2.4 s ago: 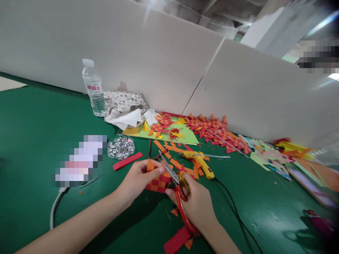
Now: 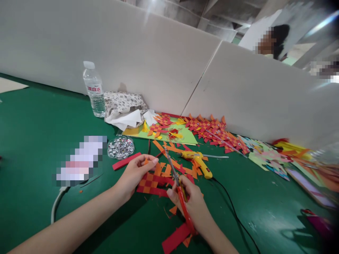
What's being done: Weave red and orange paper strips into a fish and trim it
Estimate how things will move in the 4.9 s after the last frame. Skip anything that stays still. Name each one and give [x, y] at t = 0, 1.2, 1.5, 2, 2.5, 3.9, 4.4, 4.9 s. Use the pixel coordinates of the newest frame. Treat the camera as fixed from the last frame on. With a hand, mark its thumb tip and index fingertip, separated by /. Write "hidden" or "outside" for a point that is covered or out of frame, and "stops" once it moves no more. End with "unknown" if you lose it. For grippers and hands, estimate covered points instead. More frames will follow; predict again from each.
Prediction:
scissors with red and yellow handles: [179, 189] [194, 184] [203, 179] [190, 185] [178, 185] [178, 186] stops
red and orange woven paper fish: [149, 182] [159, 193] [167, 197] [161, 187] [157, 179] [158, 184] stops
left hand: [158, 159]/[156, 162] [167, 175]/[165, 171] [170, 188]/[161, 187] [166, 174]/[160, 175] [161, 163]/[155, 166] [162, 165]/[157, 167] [162, 164]/[158, 168] [163, 166]/[159, 171]
right hand: [167, 191]/[177, 193] [174, 189]/[183, 185] [181, 179]/[190, 179] [174, 185]/[184, 182] [169, 187]/[179, 185] [167, 189]/[182, 191] [167, 191]/[183, 192] [168, 192]/[183, 192]

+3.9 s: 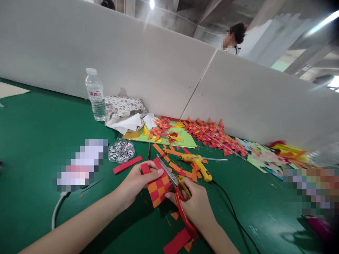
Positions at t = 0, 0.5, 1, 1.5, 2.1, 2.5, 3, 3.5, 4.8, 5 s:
scissors with red and yellow handles: [178, 189] [179, 190] [179, 191] [194, 182] [189, 185] [182, 187] [180, 188] stops
red and orange woven paper fish: [158, 188] [159, 188] [159, 188] [158, 174] [157, 175] [157, 190] [156, 187] [157, 187] [157, 191] [158, 190]
left hand: [162, 168]/[158, 171] [162, 167]/[158, 171] [164, 169]/[159, 174] [156, 159]/[154, 165] [157, 160]/[152, 164] [163, 170]/[160, 173] [162, 167]/[161, 171] [162, 167]/[161, 171] [163, 170]/[161, 174] [164, 170]/[161, 175]
right hand: [167, 192]/[182, 194] [167, 194]/[183, 195] [168, 196]/[183, 195] [181, 180]/[187, 182] [176, 184]/[189, 186] [171, 191]/[180, 188] [173, 195]/[179, 187] [172, 197]/[181, 193] [170, 197]/[185, 197] [170, 197]/[186, 198]

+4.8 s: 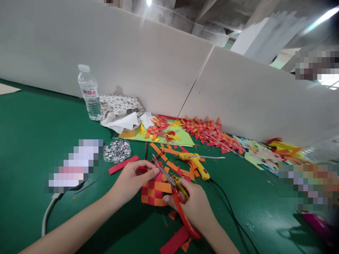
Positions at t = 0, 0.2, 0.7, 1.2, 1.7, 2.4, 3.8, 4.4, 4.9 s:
scissors with red and yellow handles: [175, 190] [175, 190] [176, 190] [193, 183] [181, 187] [176, 189] [175, 190] [188, 187] [200, 180]
red and orange woven paper fish: [153, 191] [154, 190] [154, 192] [154, 196] [155, 186] [152, 189] [154, 192] [155, 192] [161, 181]
left hand: [159, 169]/[157, 173] [160, 169]/[158, 174] [161, 173]/[159, 177] [162, 172]/[158, 178] [159, 168]/[156, 171] [158, 170]/[156, 175] [160, 173]/[160, 176] [162, 171]/[159, 176] [156, 163]/[154, 165]
right hand: [167, 197]/[182, 197] [167, 196]/[183, 197] [167, 197]/[182, 196] [176, 184]/[184, 185] [170, 190]/[180, 185] [168, 195]/[176, 187] [167, 195]/[181, 196] [170, 191]/[179, 186] [182, 176]/[191, 177]

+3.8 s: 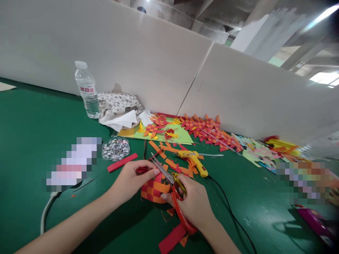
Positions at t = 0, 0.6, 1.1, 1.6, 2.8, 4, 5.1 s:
scissors with red and yellow handles: [174, 187] [186, 184] [198, 177] [191, 184] hidden [174, 186] [174, 189]
red and orange woven paper fish: [153, 189] [154, 189] [160, 178] [155, 169] [152, 166] [157, 179] [160, 185]
left hand: [159, 170]/[159, 173] [161, 169]/[158, 174] [154, 161]/[153, 162] [151, 156]/[148, 157] [147, 153]/[143, 155] [158, 166]/[156, 168] [162, 172]/[159, 174]
right hand: [166, 192]/[179, 193] [169, 188]/[178, 184] [180, 174]/[190, 174] [174, 182]/[182, 181] unknown

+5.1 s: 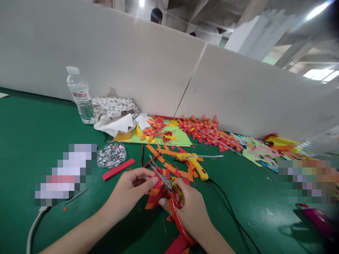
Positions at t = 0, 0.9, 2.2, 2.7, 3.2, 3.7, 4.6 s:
scissors with red and yellow handles: [173, 195] [203, 184] [203, 184] [183, 199] [181, 199] [183, 198] [189, 201]
red and orange woven paper fish: [157, 193] [145, 180] [161, 178] [151, 193] [153, 201] [158, 195] [151, 206]
left hand: [159, 179]/[156, 180] [151, 167]/[145, 161] [149, 176]/[155, 165] [162, 196]/[162, 178] [168, 201]/[167, 195] [159, 185]/[159, 190] [157, 187]/[160, 169]
right hand: [162, 199]/[173, 197] [192, 175]/[187, 186] [178, 191]/[186, 184] [162, 212]/[170, 200] [161, 210]/[168, 199] [161, 203]/[168, 196] [168, 221]/[175, 204]

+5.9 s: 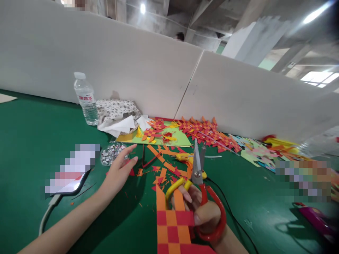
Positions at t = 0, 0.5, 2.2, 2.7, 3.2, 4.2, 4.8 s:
scissors with red and yellow handles: [198, 189] [192, 190] [207, 181] [187, 189] [175, 188] [173, 189] [171, 190]
red and orange woven paper fish: [173, 234] [160, 208] [156, 193] [155, 178] [156, 178] [157, 176] [159, 183]
left hand: [139, 156]/[139, 147] [165, 190]/[158, 189] [155, 174]/[154, 178] [149, 164]/[146, 164] [149, 164]/[146, 163] [152, 166]/[149, 167] [154, 171]/[152, 174]
right hand: [195, 222]/[189, 201] [178, 208]/[177, 195] [185, 175]/[190, 176] [170, 184]/[180, 183] [163, 190]/[176, 188] [162, 192]/[173, 190] [159, 194]/[172, 188]

